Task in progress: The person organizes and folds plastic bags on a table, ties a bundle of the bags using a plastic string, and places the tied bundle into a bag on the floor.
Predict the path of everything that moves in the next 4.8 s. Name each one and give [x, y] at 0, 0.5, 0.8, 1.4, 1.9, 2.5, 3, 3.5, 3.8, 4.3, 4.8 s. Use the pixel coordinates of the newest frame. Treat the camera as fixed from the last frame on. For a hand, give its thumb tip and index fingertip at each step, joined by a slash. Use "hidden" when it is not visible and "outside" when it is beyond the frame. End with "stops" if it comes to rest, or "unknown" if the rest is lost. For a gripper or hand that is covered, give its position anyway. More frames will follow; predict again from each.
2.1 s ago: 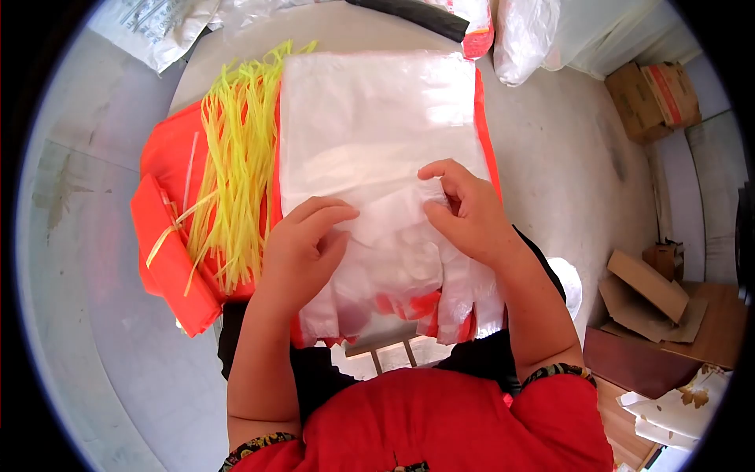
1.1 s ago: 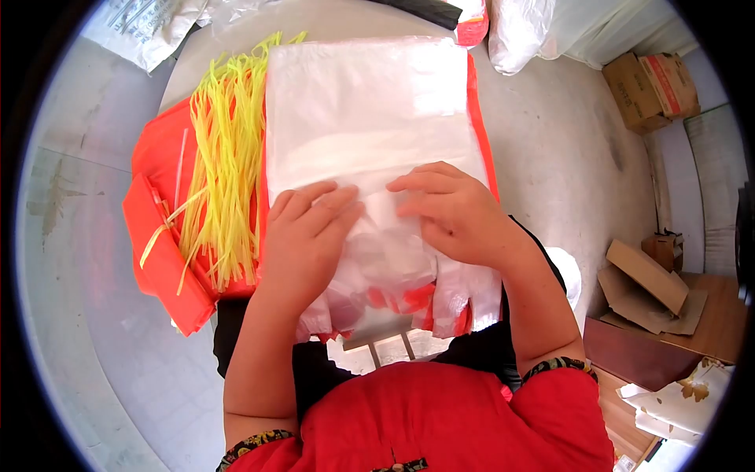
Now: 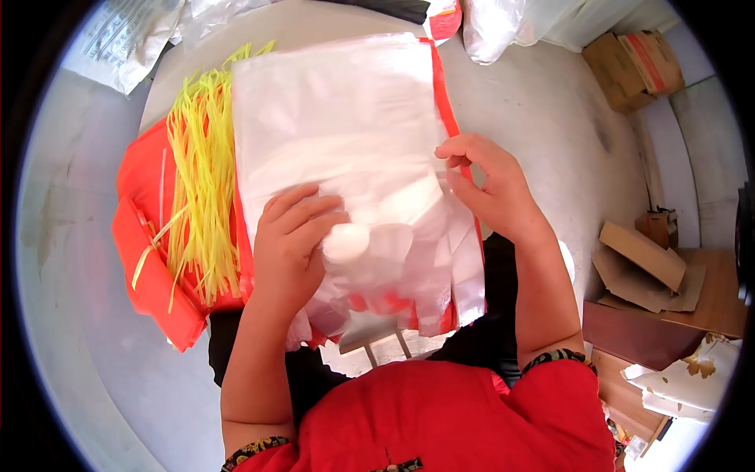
bundle of translucent white plastic bags: [354, 177] [366, 172] [358, 177] [351, 179] [352, 178] [348, 178] [348, 176] [342, 176] [338, 175] [339, 204] [337, 184]
left hand: [317, 233]/[340, 217] [309, 238]/[338, 207] [315, 235]/[340, 213] [319, 245]/[343, 220] [317, 244]/[343, 216] [315, 243]/[341, 210] [331, 235]/[332, 201] [317, 238]/[330, 206] [309, 236]/[324, 205] [302, 240]/[297, 230] [274, 208]/[263, 201]
right hand: [454, 181]/[442, 157] [438, 204]/[421, 187] [440, 214]/[438, 203] [427, 239]/[402, 213] [398, 221]/[388, 214] [377, 204]/[364, 185] [365, 220]/[358, 195] [372, 235]/[349, 212] [374, 214]/[356, 202] [395, 219]/[376, 204] [409, 182]/[403, 162]

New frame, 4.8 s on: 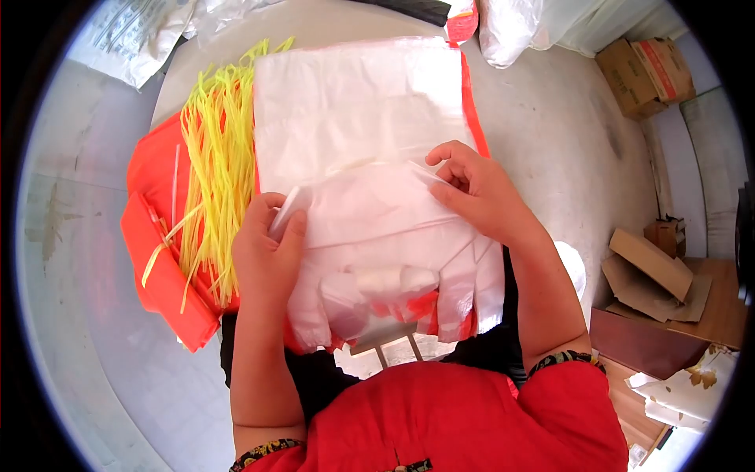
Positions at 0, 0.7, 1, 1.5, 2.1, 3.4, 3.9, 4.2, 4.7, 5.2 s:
bundle of translucent white plastic bags: [366, 189] [366, 193] [364, 197] [352, 211] [368, 197] [374, 180] [370, 182] [372, 181] [370, 186] [376, 176]
left hand: [298, 211]/[287, 203] [291, 212]/[285, 208] [294, 215]/[287, 202] [316, 244]/[313, 206] [299, 245]/[323, 205] [283, 189]/[279, 180] [286, 185]/[277, 214] [277, 186]/[263, 200] [356, 224]/[345, 168] [316, 221]/[330, 176]
right hand: [438, 190]/[432, 168] [399, 181]/[384, 144] [387, 179]/[367, 143] [392, 229]/[365, 198] [450, 206]/[406, 173] [453, 158]/[453, 158] [439, 151]/[455, 159] [457, 145]/[467, 129] [386, 220]/[381, 156] [450, 176]/[427, 145]

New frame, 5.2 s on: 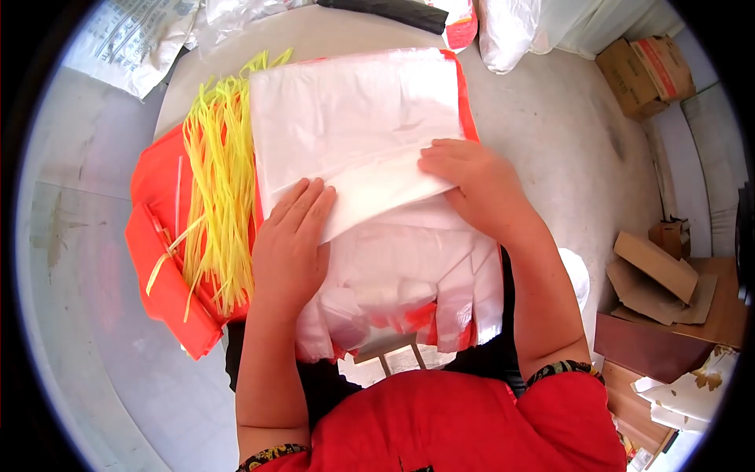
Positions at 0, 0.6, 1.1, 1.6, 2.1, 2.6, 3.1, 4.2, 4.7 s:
bundle of translucent white plastic bags: [373, 189] [377, 199] [406, 203] [406, 195] [409, 188] [418, 193] [426, 185] [429, 178] [430, 178]
left hand: [314, 234]/[327, 190] [360, 253]/[362, 219] [246, 223]/[263, 221] [216, 203]/[217, 199] [237, 190]/[232, 194] [200, 182]/[204, 185] [252, 213]/[253, 206] [232, 201]/[235, 192] [241, 205]/[235, 204]
right hand: [447, 187]/[424, 156] [397, 175]/[412, 129] [412, 199]/[395, 157] [413, 196]/[400, 155] [417, 191]/[405, 151] [422, 180]/[407, 141] [432, 172]/[418, 134] stops

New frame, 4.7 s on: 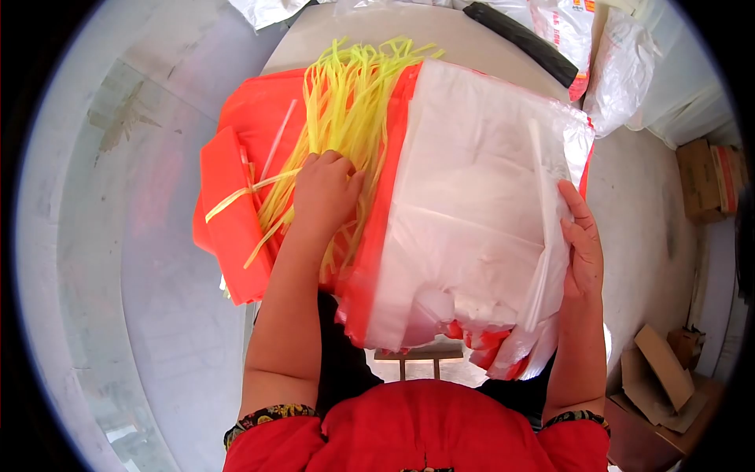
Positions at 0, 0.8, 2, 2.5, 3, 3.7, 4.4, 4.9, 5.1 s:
bundle of translucent white plastic bags: [551, 224] [548, 224] [545, 225] [533, 227] [557, 248] [523, 244] [547, 251] [560, 264] [555, 266]
yellow plastic string: hidden hidden [307, 145] [354, 142] [437, 207] [456, 205] [577, 248] [581, 261] [577, 238]
left hand: [358, 174]/[351, 171] [353, 187]/[352, 184] [279, 173]/[284, 172] [420, 191]/[433, 188] [519, 280]/[520, 273] [522, 247]/[521, 213] [545, 263]/[540, 219] [537, 267]/[541, 230] [530, 258]/[540, 220]
right hand: [559, 222]/[557, 184] [556, 223]/[553, 185] [553, 224]/[551, 186] [542, 228]/[539, 188] [562, 244]/[563, 190] [553, 235]/[555, 191] [600, 264]/[600, 262] [599, 284]/[584, 275] [596, 269]/[581, 258]

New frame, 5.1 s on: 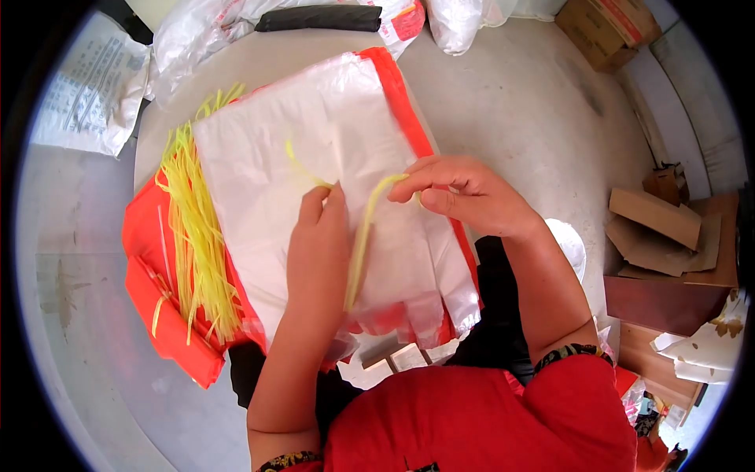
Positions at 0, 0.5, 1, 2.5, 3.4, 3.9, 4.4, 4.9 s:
bundle of translucent white plastic bags: [380, 224] [373, 241] [360, 240] [370, 236] [382, 222] stops
yellow plastic string: [389, 181] [344, 209] [324, 204] [347, 215] [370, 216] [358, 218] [383, 226] [372, 199]
left hand: [359, 230]/[345, 190] [341, 232]/[320, 209] [328, 262]/[323, 240] [335, 220]/[336, 217] [348, 227]/[328, 247] [346, 228]/[328, 243] [349, 248]/[363, 215] [358, 228]/[354, 216]
right hand: [421, 200]/[400, 200] [374, 226]/[350, 218] [353, 230]/[334, 217] [355, 219]/[335, 201] [405, 207]/[398, 201] [372, 214]/[371, 213] [369, 226]/[369, 221] [371, 215]/[374, 205]

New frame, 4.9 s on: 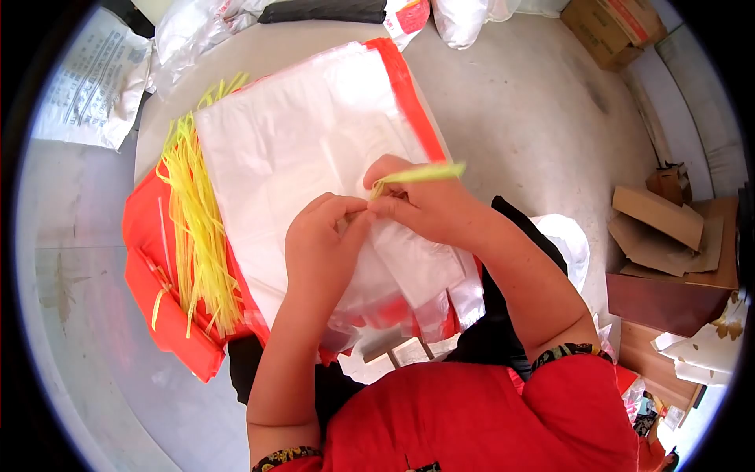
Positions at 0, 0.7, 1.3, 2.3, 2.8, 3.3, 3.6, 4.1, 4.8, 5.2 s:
bundle of translucent white plastic bags: [392, 212] [394, 213] [392, 217] [391, 219] [394, 216] [351, 197] [373, 205] [400, 210] [423, 252] [416, 237]
yellow plastic string: [377, 189] [371, 201] [366, 202] [372, 211] [380, 210] [342, 186] [364, 193] [400, 206] [423, 255] [417, 232]
left hand: [363, 218]/[359, 206] [366, 215]/[360, 212] [360, 212]/[355, 209] [341, 213]/[330, 225] [361, 233]/[355, 223] [345, 220]/[346, 191] [362, 228]/[367, 199] [381, 233]/[391, 213] [395, 258]/[397, 270] [389, 251]/[404, 243]
right hand: [376, 205]/[379, 195] [379, 206]/[367, 197] [375, 208]/[365, 194] [405, 215]/[406, 217] [421, 189]/[410, 158] [409, 180]/[370, 148] [400, 177]/[383, 153] [410, 172]/[387, 142] [427, 171]/[432, 173] [445, 112]/[439, 115]

